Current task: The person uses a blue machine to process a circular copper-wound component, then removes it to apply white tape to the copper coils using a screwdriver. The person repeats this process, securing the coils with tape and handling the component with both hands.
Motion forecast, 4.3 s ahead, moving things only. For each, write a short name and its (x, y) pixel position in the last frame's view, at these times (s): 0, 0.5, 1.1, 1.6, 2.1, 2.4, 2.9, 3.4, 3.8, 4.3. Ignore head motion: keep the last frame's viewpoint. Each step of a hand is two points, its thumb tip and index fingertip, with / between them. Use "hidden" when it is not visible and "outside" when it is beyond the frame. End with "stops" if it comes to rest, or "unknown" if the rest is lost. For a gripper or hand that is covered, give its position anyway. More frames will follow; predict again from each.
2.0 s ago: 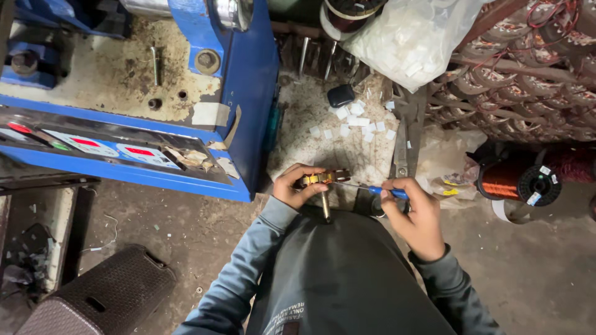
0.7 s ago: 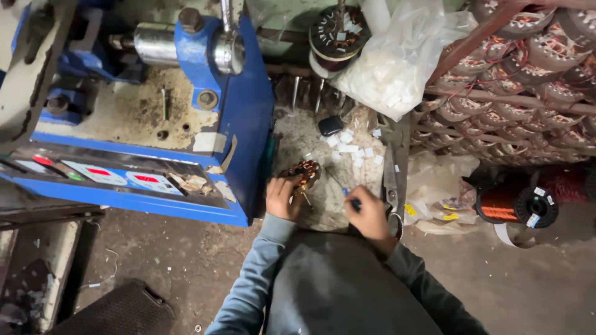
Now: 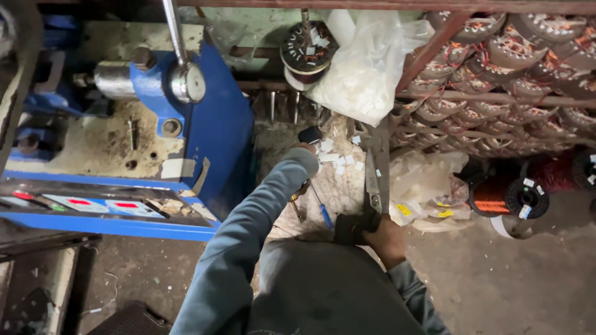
copper-wound stator with shaft: (300, 189) (300, 189) (300, 189) (300, 189) (300, 189) (300, 189) (300, 189) (295, 190) (303, 204) (311, 206)
large metal scissors: (374, 197) (370, 216) (339, 204) (342, 202) (373, 204) (377, 208) (379, 198) stops
small white insulation piece: hidden (330, 164) (319, 159) (321, 162) (310, 179) (304, 186) (310, 198) (329, 203) (307, 209) (300, 210)
left hand: (313, 163)/(310, 156) (325, 168)/(325, 161) (315, 163)/(316, 156) (313, 161)/(315, 155) (308, 183)/(310, 175) (301, 189)/(301, 182) (302, 202)/(305, 195) (300, 202)/(297, 189) (303, 217)/(297, 197) (297, 217)/(301, 200)
right hand: (361, 231)/(378, 222) (365, 242)/(373, 239) (334, 232)/(347, 229) (337, 223)/(352, 229) (354, 229)/(368, 233) (357, 233)/(369, 230) (320, 213)/(312, 207) (332, 204)/(336, 198) (316, 211)/(314, 206) (311, 210)/(306, 207)

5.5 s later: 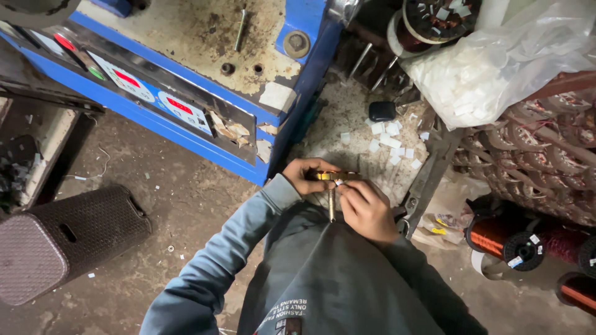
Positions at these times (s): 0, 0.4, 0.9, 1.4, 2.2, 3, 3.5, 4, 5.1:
copper-wound stator with shaft: (332, 176) (326, 175) (324, 171) (328, 175) (344, 178) (339, 189) (336, 192) (330, 188) (329, 182)
blue-handled screwdriver: (349, 191) (349, 191) (349, 191) (349, 191) (349, 191) (381, 199) (370, 203) (353, 196) (387, 213)
left hand: (331, 187)/(337, 170) (333, 186)/(338, 169) (331, 183)/(339, 165) (328, 194)/(335, 168) (340, 189)/(340, 174) (338, 201)/(332, 185) (339, 203)/(335, 182) (336, 200)/(331, 182) (333, 196)/(328, 176)
right hand: (343, 193)/(341, 188) (335, 196)/(331, 184) (332, 191)/(332, 185) (337, 200)/(332, 187) (340, 190)/(349, 169) (380, 204)/(388, 196) (380, 209)/(382, 198) (350, 200)/(359, 191) (395, 215)/(397, 207)

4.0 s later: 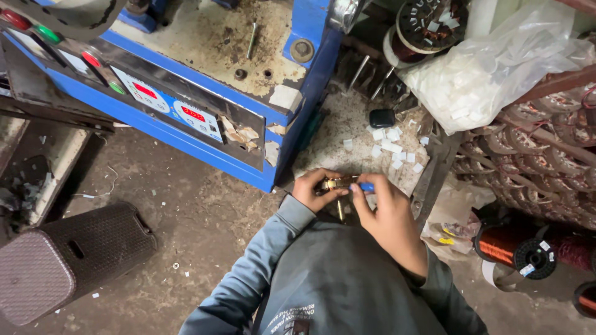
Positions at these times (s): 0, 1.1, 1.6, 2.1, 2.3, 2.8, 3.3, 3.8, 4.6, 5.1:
copper-wound stator with shaft: (337, 183) (335, 178) (340, 178) (336, 182) (337, 182) (351, 191) stops
blue-handled screwdriver: (360, 187) (394, 202) (386, 187) (384, 204) (412, 207) (358, 204) hidden hidden hidden hidden
large metal scissors: (419, 195) (419, 195) (419, 195) (419, 195) (419, 195) (419, 195) (410, 202) (411, 208) (402, 195) (412, 195)
small white insulation piece: (348, 145) (348, 145) (348, 145) (348, 145) (348, 145) (342, 147) (393, 168) (391, 170) (392, 149) (382, 167)
left hand: (344, 195)/(337, 178) (341, 191)/(334, 172) (333, 190)/(338, 174) (335, 194)/(339, 175) (333, 195)/(337, 177) (348, 151)/(344, 140) (389, 171)/(395, 167) (389, 174)/(392, 165) (391, 155)/(394, 146) (380, 166)/(385, 159)
right hand: (358, 190)/(366, 181) (402, 204)/(403, 196) (391, 187)/(393, 180) (391, 210)/(390, 201) (411, 210)/(409, 201) (368, 203)/(373, 185) (384, 226)/(407, 225) (402, 235)/(398, 233) (392, 224)/(404, 226) (389, 214)/(399, 217)

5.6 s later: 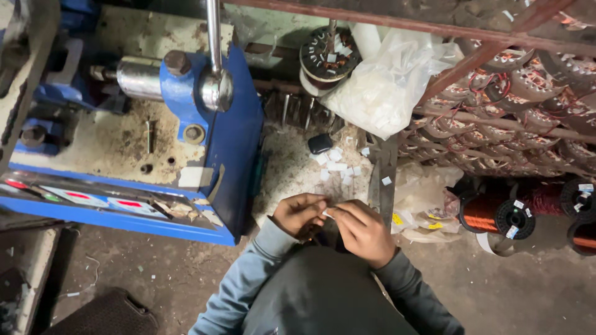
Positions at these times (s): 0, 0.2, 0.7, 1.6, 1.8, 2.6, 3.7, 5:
copper-wound stator with shaft: (312, 228) (313, 222) (292, 210) (295, 200) (293, 192) stops
small white insulation piece: (327, 213) (345, 213) (312, 224) (294, 203) (292, 196) (300, 193) (294, 198) (293, 193)
left hand: (324, 210)/(327, 201) (324, 242)/(309, 211) (289, 222)/(281, 200) (295, 213)/(289, 205) (295, 207)/(288, 198) (298, 207)/(287, 200) (297, 204)/(288, 202) (300, 201)/(289, 200)
right hand: (339, 214)/(333, 208) (351, 215)/(353, 211) (320, 223)/(322, 217) (307, 199)/(303, 199) (306, 196)/(301, 195) (311, 191)/(307, 190) (305, 194)/(302, 196) (300, 195)/(296, 196)

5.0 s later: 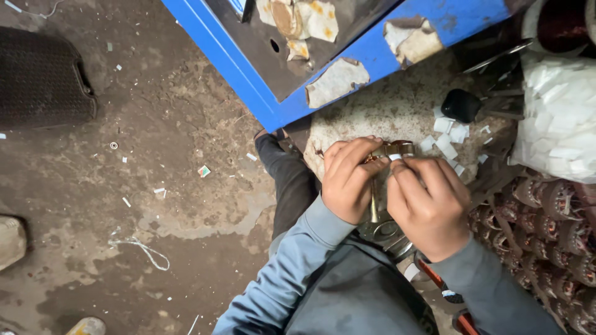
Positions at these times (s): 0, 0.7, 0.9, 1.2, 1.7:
small white insulation piece: (395, 157) (402, 154) (401, 154) (402, 152) (406, 150)
left hand: (379, 171)/(378, 160) (396, 160)/(394, 137) stops
right hand: (398, 170)/(397, 167) (416, 162)/(413, 156) (414, 160)/(412, 156) (414, 158)/(413, 153) (418, 154)/(417, 149)

